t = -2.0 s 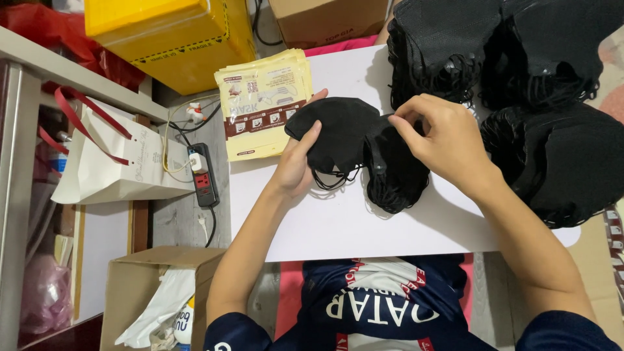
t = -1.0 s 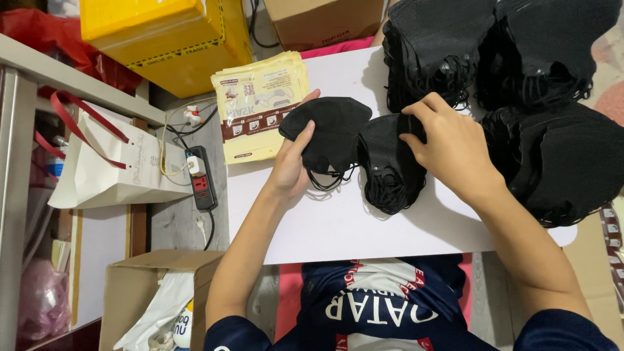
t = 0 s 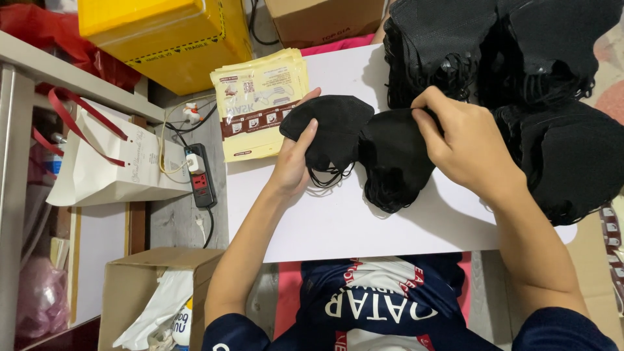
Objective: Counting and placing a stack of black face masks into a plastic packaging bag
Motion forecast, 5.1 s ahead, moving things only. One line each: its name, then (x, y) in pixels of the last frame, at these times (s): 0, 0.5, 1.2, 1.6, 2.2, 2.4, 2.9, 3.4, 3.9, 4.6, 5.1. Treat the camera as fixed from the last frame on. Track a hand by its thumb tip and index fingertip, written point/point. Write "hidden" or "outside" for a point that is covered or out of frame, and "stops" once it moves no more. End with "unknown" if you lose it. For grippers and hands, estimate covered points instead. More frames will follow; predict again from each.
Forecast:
stack of black face masks: (329, 131) (329, 125) (345, 150) (333, 134) (339, 140) (341, 141) (340, 138) (344, 136) (331, 126) stops
black face mask: (396, 146) (346, 158) hidden hidden hidden hidden hidden hidden hidden hidden hidden
left hand: (313, 120)/(315, 91) (327, 128)/(334, 98) (324, 135)/(346, 109) (309, 123)/(317, 97) (323, 129)/(328, 103) (326, 131)/(332, 101) (324, 131)/(328, 98) (329, 131)/(331, 97) (314, 123)/(311, 89) stops
right hand: (420, 114)/(416, 116) (364, 138)/(355, 131) (365, 123)/(376, 118) (378, 117)/(392, 131) (375, 125)/(385, 136) (380, 125)/(380, 138) (381, 124)/(380, 134) (384, 121)/(381, 131) (408, 133)/(398, 121) (405, 138)/(402, 111) (401, 127)/(401, 125)

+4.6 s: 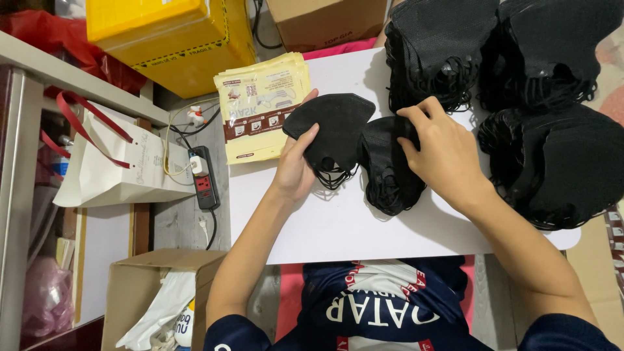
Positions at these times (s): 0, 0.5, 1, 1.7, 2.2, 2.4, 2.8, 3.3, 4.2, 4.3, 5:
stack of black face masks: (332, 129) (330, 128) (335, 129) (343, 148) (350, 151) (348, 148) (347, 145) (348, 143) (345, 141) (345, 141) (335, 130)
black face mask: (389, 154) (392, 154) (400, 163) (347, 154) hidden hidden hidden hidden hidden hidden hidden
left hand: (315, 125)/(313, 92) (314, 123)/(312, 91) (319, 126)/(315, 93) (336, 143)/(349, 112) (334, 138)/(349, 111) (329, 135)/(339, 109) (328, 133)/(336, 104) (324, 124)/(341, 104) (328, 127)/(336, 115) (329, 126)/(336, 114) (317, 124)/(322, 119)
right hand: (405, 140)/(402, 113) (401, 130)/(401, 128) (415, 134)/(408, 141) (370, 130)/(365, 121) (368, 127)/(373, 118) (373, 121)/(383, 112) (376, 124)/(381, 124) (377, 126)/(384, 135) (378, 127)/(382, 133) (379, 127)/(383, 132) (408, 140)/(407, 119)

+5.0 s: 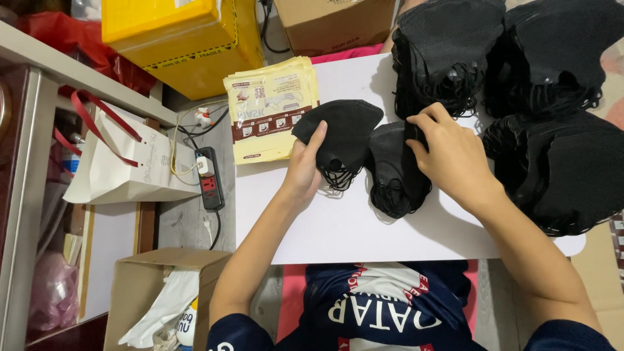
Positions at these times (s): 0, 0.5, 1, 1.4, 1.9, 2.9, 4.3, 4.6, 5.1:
stack of black face masks: (341, 133) (341, 133) (341, 134) (340, 133) (338, 131) (345, 153) (361, 148) (360, 148) (340, 134)
black face mask: (396, 159) (396, 159) (396, 159) (395, 158) (397, 155) (348, 156) hidden hidden hidden
left hand: (324, 126)/(329, 122) (326, 127)/(329, 126) (328, 126)/(329, 126) (325, 124)/(329, 121) (323, 123)/(328, 120) (314, 138)/(347, 125) (349, 143)/(353, 127) (346, 141)/(350, 126) (324, 129)/(328, 118)
right hand: (413, 144)/(412, 124) (413, 142)/(409, 126) (414, 138)/(411, 132) (418, 136)/(414, 130) (416, 133)/(415, 131) (365, 130)/(357, 116) (385, 129)/(387, 136) (385, 131)/(389, 138) (400, 124)/(400, 127)

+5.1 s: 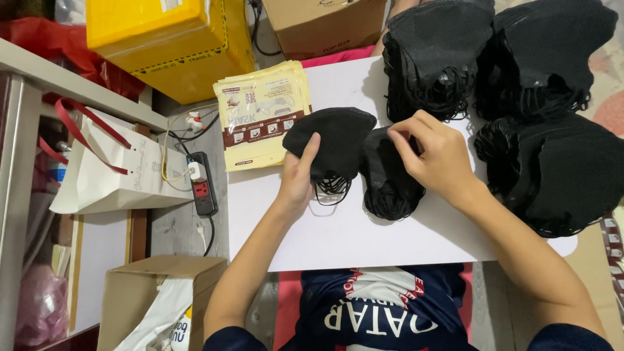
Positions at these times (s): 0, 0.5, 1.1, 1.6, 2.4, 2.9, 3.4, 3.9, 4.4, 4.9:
stack of black face masks: (332, 140) (332, 142) (332, 143) (331, 142) (327, 138) (345, 143) (348, 161) (348, 163) (350, 164) (348, 158)
black face mask: (390, 166) (390, 166) (390, 166) (391, 162) (391, 162) (364, 185) (349, 166) hidden hidden hidden
left hand: (316, 136)/(321, 125) (316, 138)/(321, 127) (318, 138)/(322, 128) (317, 138)/(322, 129) (312, 135)/(316, 127) (329, 146)/(333, 134) (329, 160)/(335, 145) (322, 162)/(332, 147) (307, 163)/(338, 139) (317, 154)/(327, 139)
right hand: (393, 130)/(393, 133) (406, 147)/(403, 135) (403, 148)/(399, 129) (399, 137)/(399, 140) (404, 131)/(399, 132) (385, 163)/(376, 158) (368, 146)/(367, 134) (366, 144)/(365, 134) (369, 143)/(367, 132) (378, 140)/(381, 135)

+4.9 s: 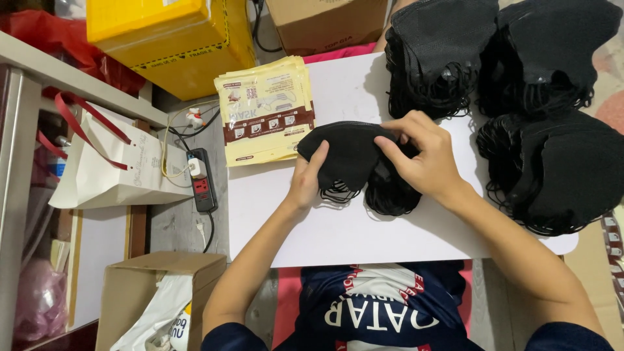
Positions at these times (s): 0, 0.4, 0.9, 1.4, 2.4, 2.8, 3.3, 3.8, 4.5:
stack of black face masks: (348, 153) (352, 156) (344, 149) (341, 146) (340, 144) (336, 141) (347, 143) (353, 158) (358, 163)
black face mask: hidden hidden (392, 170) (392, 170) (390, 162) (393, 159) (372, 187) (354, 166) hidden
left hand: (318, 149)/(327, 134) (330, 149)/(339, 131) (330, 144)/(333, 126) (327, 142)/(328, 125) (326, 142)/(327, 125) (323, 137)/(323, 122) (320, 163)/(338, 132) (342, 178)/(349, 147) (345, 155)/(355, 138)
right hand: (379, 135)/(382, 130) (384, 137)/(385, 142) (400, 120)/(392, 128) (402, 143)/(401, 125) (404, 132)/(401, 130) (418, 123)/(416, 122) (389, 160)/(377, 158) (373, 148)/(374, 137) (375, 140)/(383, 130)

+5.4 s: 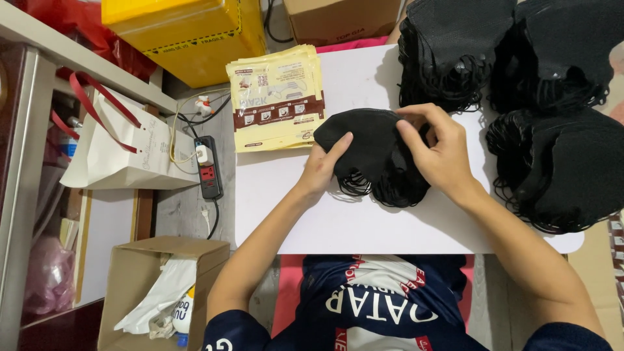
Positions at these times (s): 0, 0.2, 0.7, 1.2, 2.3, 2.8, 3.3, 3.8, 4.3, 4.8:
stack of black face masks: (365, 141) (360, 137) (352, 132) (350, 130) (348, 130) (348, 129) (347, 127) (361, 148) (367, 157) (368, 149)
black face mask: hidden (400, 158) (400, 158) (400, 158) (402, 150) (403, 152) (408, 184) (365, 158) hidden hidden
left hand: (351, 137)/(352, 120) (346, 135)/(347, 120) (339, 128)/(339, 114) (336, 127)/(336, 112) (335, 128)/(335, 113) (335, 127)/(335, 113) (334, 124)/(336, 114) (342, 139)/(352, 124) (333, 141)/(358, 126) (357, 145)/(362, 126)
right hand: (402, 122)/(401, 113) (415, 118)/(407, 118) (416, 133)/(413, 123) (416, 141)/(410, 113) (416, 125)/(415, 120) (417, 118)/(413, 121) (417, 151)/(411, 161) (390, 139)/(387, 127) (391, 137)/(387, 126) (393, 133)/(402, 113)

